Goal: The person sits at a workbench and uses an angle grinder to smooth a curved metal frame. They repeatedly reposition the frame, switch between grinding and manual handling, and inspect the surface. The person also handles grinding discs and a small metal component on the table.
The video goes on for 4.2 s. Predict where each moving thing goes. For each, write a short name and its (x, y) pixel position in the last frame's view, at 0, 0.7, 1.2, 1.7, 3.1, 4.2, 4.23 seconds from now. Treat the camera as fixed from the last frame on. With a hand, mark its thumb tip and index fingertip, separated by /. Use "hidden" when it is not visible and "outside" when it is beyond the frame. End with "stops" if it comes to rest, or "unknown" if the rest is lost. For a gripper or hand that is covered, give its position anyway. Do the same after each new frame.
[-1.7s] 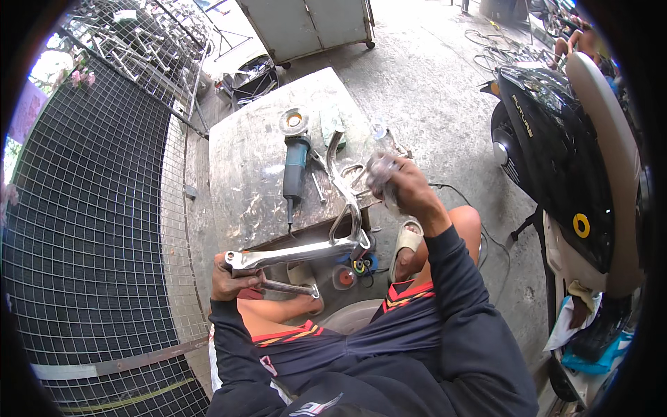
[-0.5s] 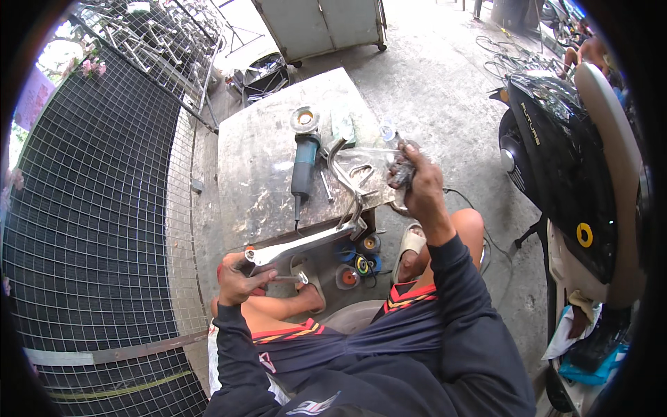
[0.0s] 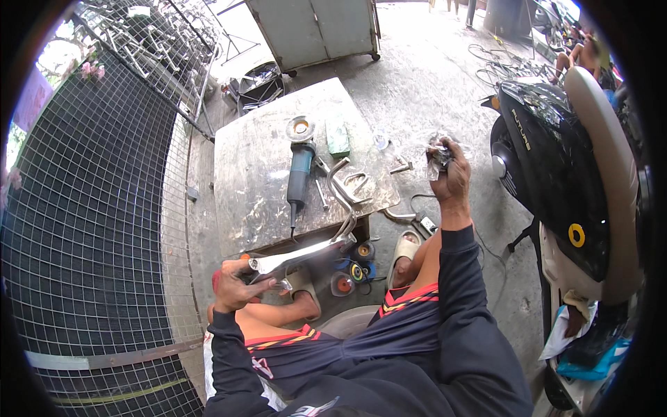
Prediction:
U-shaped metal swingarm frame: (269, 265) (188, 197) (221, 175) (223, 174) (217, 176) stops
crumpled clear plastic wrap: (439, 157) (473, 171) (473, 194) (450, 123) hidden hidden hidden
teal angle grinder: (300, 169) (300, 169) (300, 169) (300, 169) (300, 169) (417, 160) (421, 160)
left hand: (270, 281)/(267, 266) (196, 193)/(198, 198) (226, 180)/(224, 182) (209, 173)/(209, 176) (262, 193)/(249, 198) (334, 175)/(313, 185) (338, 173)/(309, 180)
right hand: (447, 139)/(440, 138) (468, 162)/(470, 159) (472, 183)/(473, 183) (453, 128)/(444, 119) (361, 163)/(364, 144) (409, 152)/(398, 148) (417, 153)/(405, 147)

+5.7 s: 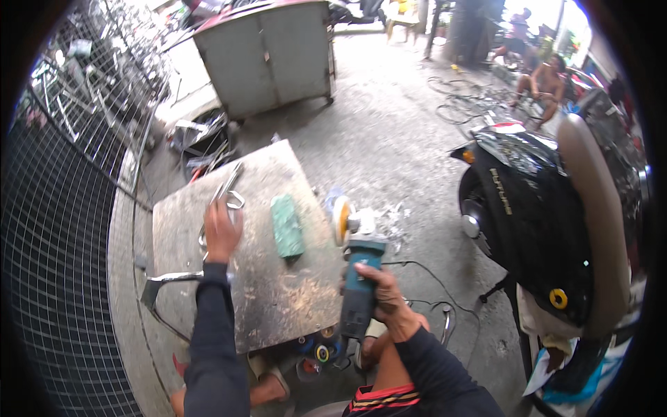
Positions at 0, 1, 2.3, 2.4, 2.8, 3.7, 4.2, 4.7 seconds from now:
teal angle grinder: (362, 273) (283, 251) (273, 225) (275, 224) (270, 225) (266, 228) (261, 228) (270, 219)
left hand: (243, 214)/(230, 196) (287, 344)/(281, 326) (239, 326)/(235, 322) (239, 326)/(235, 322) (241, 322)/(237, 318) (242, 320)/(238, 317) (240, 322)/(235, 318) (236, 323)/(232, 319)
right hand: (358, 267)/(351, 262) (260, 250)/(274, 251) (254, 217)/(271, 218) (255, 217)/(272, 217) (249, 217)/(266, 215) (246, 219)/(264, 217) (241, 217)/(260, 217) (255, 210)/(269, 212)

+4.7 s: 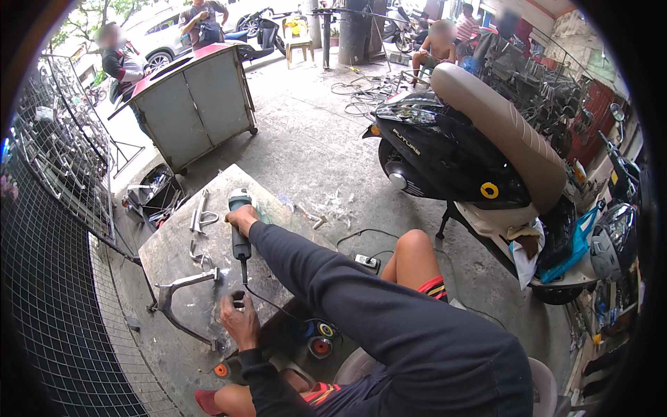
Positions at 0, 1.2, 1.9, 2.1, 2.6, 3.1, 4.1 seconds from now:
teal angle grinder: (241, 224) (232, 225) (239, 227) (240, 227) (246, 227) (300, 214) (297, 241)
metal kickstand with loop: (201, 212) (201, 212) (201, 212) (201, 212) (201, 212) (200, 216) (246, 293)
left hand: (245, 296)/(240, 297) (242, 301)/(237, 301) (239, 303)/(234, 303) (240, 302)/(235, 302) (227, 290)/(222, 289) (199, 231)/(189, 230) (230, 308)/(236, 314)
right hand: (228, 219)/(239, 220) (225, 216)/(237, 216) (231, 219)/(253, 219) (232, 218)/(252, 220) (229, 216)/(237, 216) (285, 209)/(295, 209) (287, 255)/(292, 242)

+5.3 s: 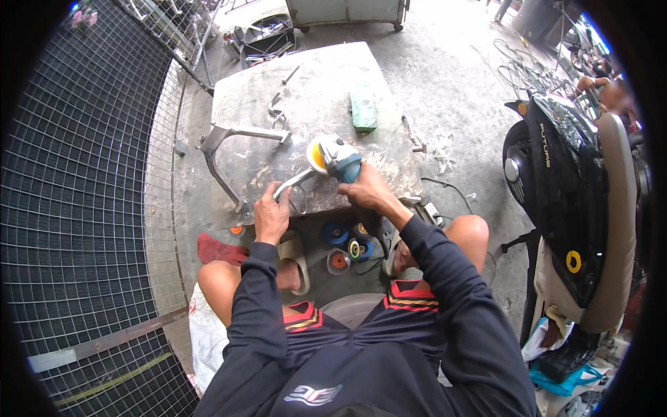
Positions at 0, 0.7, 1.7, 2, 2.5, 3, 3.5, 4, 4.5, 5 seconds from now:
teal angle grinder: (349, 172) (341, 169) (346, 169) (342, 165) (347, 167) (349, 166) (356, 162) stops
metal kickstand with loop: (296, 180) (294, 186) (300, 185) (302, 185) (300, 185) (302, 186) (310, 189) stops
left hand: (288, 188)/(282, 187) (290, 197)/(283, 190) (289, 199)/(281, 196) (289, 200)/(281, 191) (285, 201)/(279, 188) (284, 204)/(280, 189) (290, 211)/(287, 193) (291, 215)/(289, 196) (294, 211)/(289, 197) (294, 206)/(287, 194)
right hand: (343, 188)/(355, 174) (338, 190)/(347, 175) (348, 185)/(361, 168) (346, 183)/(358, 169) (342, 187)/(354, 175) (346, 188)/(358, 178) (355, 181)/(365, 169) stops

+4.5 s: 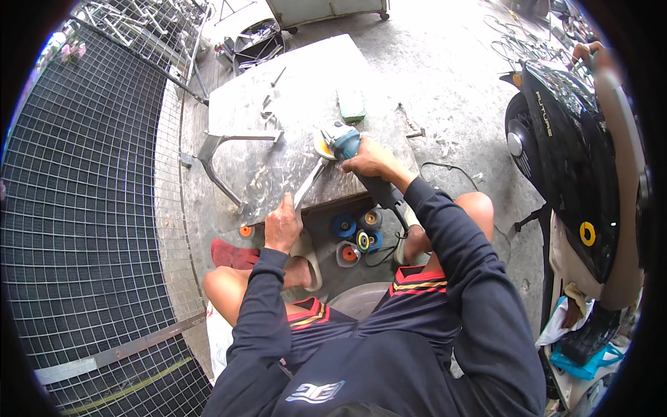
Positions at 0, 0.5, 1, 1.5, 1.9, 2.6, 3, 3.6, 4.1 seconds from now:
teal angle grinder: (351, 150) (349, 153) (333, 171) (333, 168) (331, 166) (334, 163) (329, 166) (330, 163) (350, 146)
metal kickstand with loop: (306, 185) (304, 184) (293, 191) (288, 182) (288, 186) (288, 182) (288, 185) (290, 185) (284, 174)
left hand: (294, 208)/(288, 194) (293, 202)/(285, 191) (287, 204)/(280, 188) (286, 192)/(276, 186) (289, 194)/(277, 191) (286, 194)/(276, 194) (291, 196)/(282, 203) (292, 196)/(287, 205) (275, 184)/(245, 177)
right hand: (345, 170)/(360, 163) (345, 172)/(360, 165) (333, 191)/(344, 174) (328, 185)/(341, 170) (329, 186)/(339, 170) (330, 182)/(342, 162) (328, 182)/(340, 163) (330, 182)/(341, 160) (345, 162)/(353, 142)

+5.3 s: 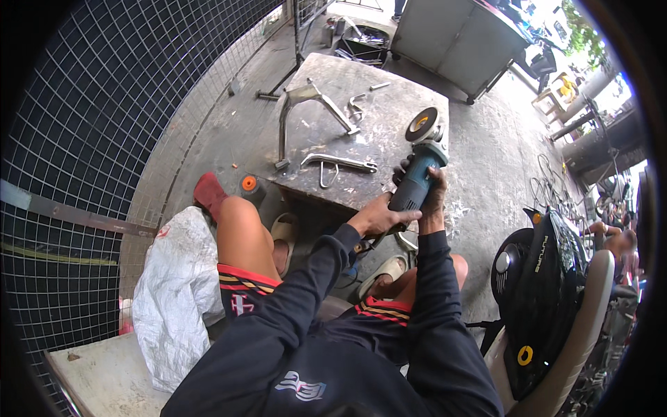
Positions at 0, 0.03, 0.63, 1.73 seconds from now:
teal angle grinder: (419, 175) (418, 176) (396, 160) (382, 165)
left hand: (415, 215)/(400, 209) (418, 214)/(404, 210) (395, 214)/(377, 186) (200, 182)/(195, 179)
right hand: (428, 167)/(409, 155) (431, 169)/(409, 158) (385, 176)/(393, 173) (392, 203)/(394, 194)

